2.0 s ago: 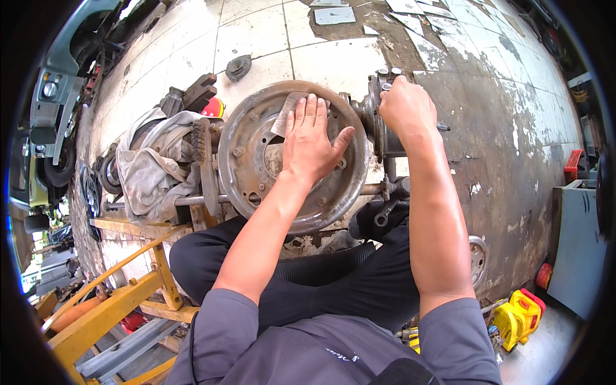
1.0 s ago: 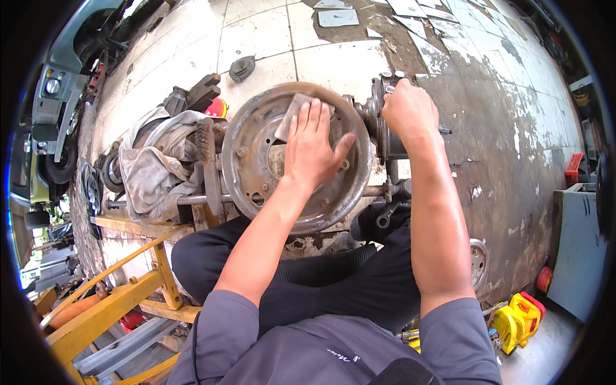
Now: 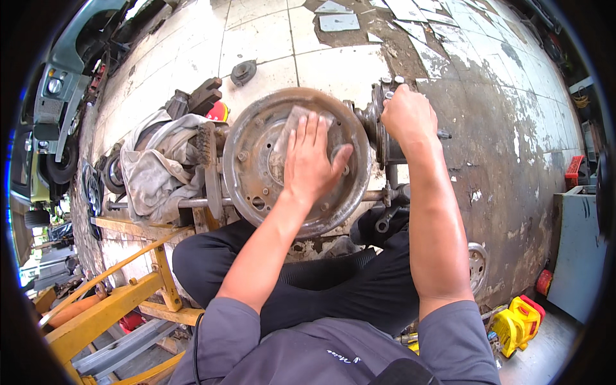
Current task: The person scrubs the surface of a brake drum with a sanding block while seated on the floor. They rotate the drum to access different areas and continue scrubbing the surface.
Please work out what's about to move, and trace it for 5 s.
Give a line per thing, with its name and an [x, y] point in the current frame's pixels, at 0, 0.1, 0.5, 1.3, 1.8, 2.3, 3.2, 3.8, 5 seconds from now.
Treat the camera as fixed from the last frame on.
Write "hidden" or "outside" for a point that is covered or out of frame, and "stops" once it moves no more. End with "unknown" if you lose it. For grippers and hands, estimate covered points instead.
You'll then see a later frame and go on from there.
flat rectangular sanding block: [303, 131] [302, 129] [296, 123] [296, 127] [299, 133] [297, 124] [297, 126] [297, 127] [303, 144]

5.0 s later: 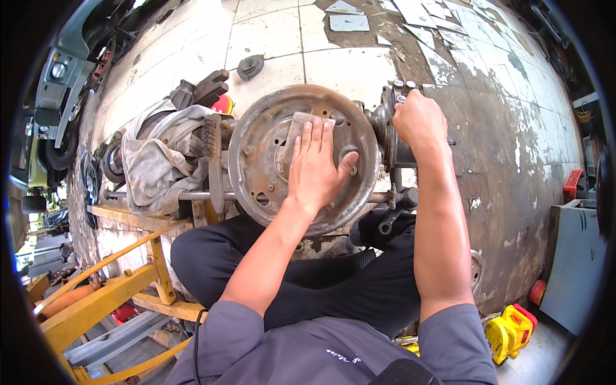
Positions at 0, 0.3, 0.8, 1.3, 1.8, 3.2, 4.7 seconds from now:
flat rectangular sanding block: [309, 137] [308, 129] [308, 124] [307, 116] [312, 129] [310, 131] [308, 133]

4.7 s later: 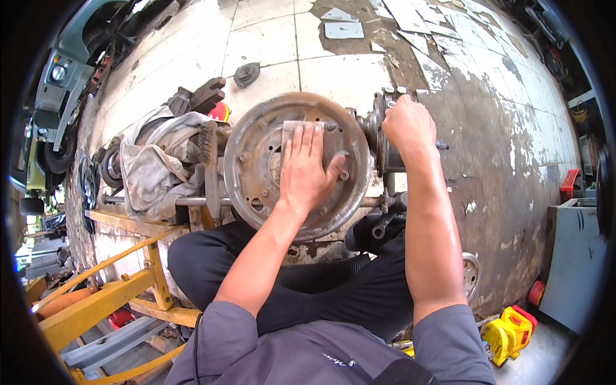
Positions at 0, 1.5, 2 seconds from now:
flat rectangular sanding block: [302, 143] [296, 145] [291, 131]

